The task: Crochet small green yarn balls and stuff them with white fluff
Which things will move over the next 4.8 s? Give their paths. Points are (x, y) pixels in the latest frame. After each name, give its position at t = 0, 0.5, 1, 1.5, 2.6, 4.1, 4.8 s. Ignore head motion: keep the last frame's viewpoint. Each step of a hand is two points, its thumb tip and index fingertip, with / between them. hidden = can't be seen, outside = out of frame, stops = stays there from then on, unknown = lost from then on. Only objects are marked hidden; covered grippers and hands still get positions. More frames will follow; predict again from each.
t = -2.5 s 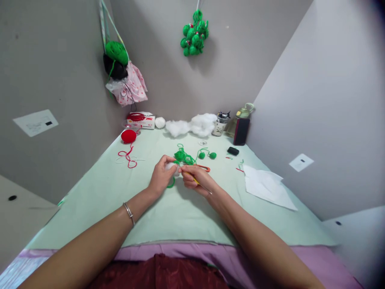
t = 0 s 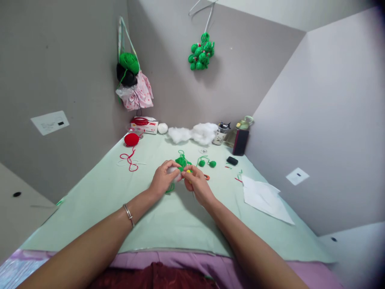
yellow-handled crochet hook: (189, 173) (191, 173) (191, 173) (191, 173) hidden hidden (197, 193)
green crochet piece with white fluff: (177, 173) (178, 173) (178, 173) (177, 173) (178, 174) (172, 166) (176, 170)
left hand: (179, 172)/(180, 170) (179, 166)/(181, 171) (183, 169)/(183, 166) (182, 171)/(184, 166) (182, 170)/(184, 168) (174, 163)/(178, 161) (176, 165)/(177, 168)
right hand: (181, 172)/(183, 170) (182, 171)/(182, 168) (181, 171)/(180, 167) (183, 173)/(178, 166) (184, 175)/(182, 182) (176, 180)/(176, 173) (184, 165)/(186, 171)

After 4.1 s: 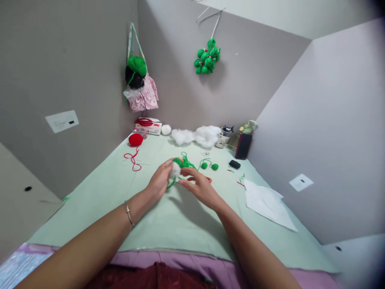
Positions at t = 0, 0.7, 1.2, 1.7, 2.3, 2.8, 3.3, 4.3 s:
green crochet piece with white fluff: (176, 168) (179, 172) (184, 176) (191, 181) (180, 168) (181, 168) (187, 178) (182, 178)
left hand: (178, 164)/(182, 163) (179, 167)/(180, 169) (183, 172)/(181, 170) (187, 181)/(181, 182) (178, 167)/(175, 163) (180, 166)/(177, 164) (186, 175)/(185, 171) (184, 174)/(179, 170)
right hand: (179, 182)/(179, 175) (188, 167)/(189, 173) (185, 172)/(194, 179) (187, 171)/(197, 179) (209, 158)/(207, 161) (185, 175)/(186, 179) (189, 173)/(192, 179) (186, 180)/(190, 184)

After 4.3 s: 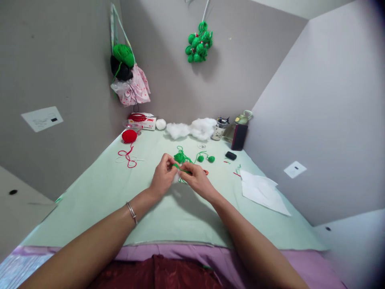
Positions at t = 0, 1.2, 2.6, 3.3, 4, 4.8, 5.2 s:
green crochet piece with white fluff: (177, 172) (178, 173) (177, 174) (169, 166) (178, 172) stops
left hand: (179, 168)/(174, 164) (181, 168)/(175, 166) (182, 168)/(175, 168) (173, 159)/(166, 160) (182, 166)/(174, 165) (185, 168)/(178, 168) (182, 170)/(176, 169)
right hand: (181, 174)/(186, 177) (182, 174)/(188, 175) (181, 173)/(185, 175) (202, 158)/(202, 155) (189, 160)/(189, 167) (185, 169)/(187, 174) (183, 173)/(186, 176)

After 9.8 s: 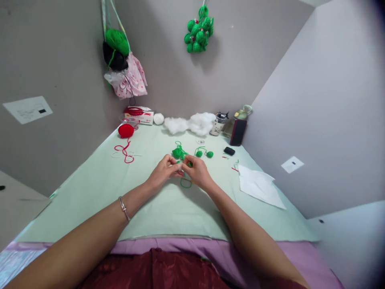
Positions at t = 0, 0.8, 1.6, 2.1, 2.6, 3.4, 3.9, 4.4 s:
right hand: (182, 166)/(186, 168) (180, 163)/(187, 168) (181, 164)/(186, 168) (178, 171)/(184, 171) (180, 163)/(186, 170) (176, 161)/(183, 169) (180, 161)/(185, 168) (180, 162)/(183, 167)

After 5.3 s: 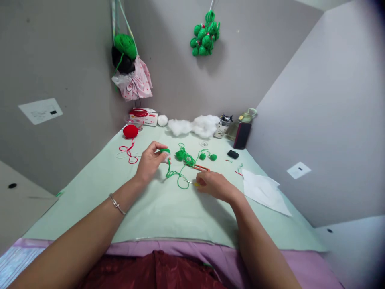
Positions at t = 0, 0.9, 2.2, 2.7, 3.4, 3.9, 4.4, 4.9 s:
yellow-handled crochet hook: (200, 185) (193, 174) (197, 180) (184, 181) (194, 177) (192, 173) (191, 170) (195, 167)
green crochet piece with white fluff: (166, 155) (177, 164) (180, 164) (178, 165) (175, 163) (175, 161) (179, 169) (184, 166)
left hand: (170, 153)/(165, 149) (183, 164)/(179, 160) (182, 162)/(182, 159) (179, 165)/(182, 163) (177, 162)/(177, 159) (178, 161)/(177, 161) (184, 163)/(177, 163) (186, 163)/(185, 162)
right hand: (202, 187)/(202, 185) (186, 171)/(178, 173) (186, 169)/(182, 171) (179, 179)/(177, 180) (185, 179)/(172, 180) (185, 164)/(183, 169) (181, 169)/(181, 162) (186, 164)/(187, 163)

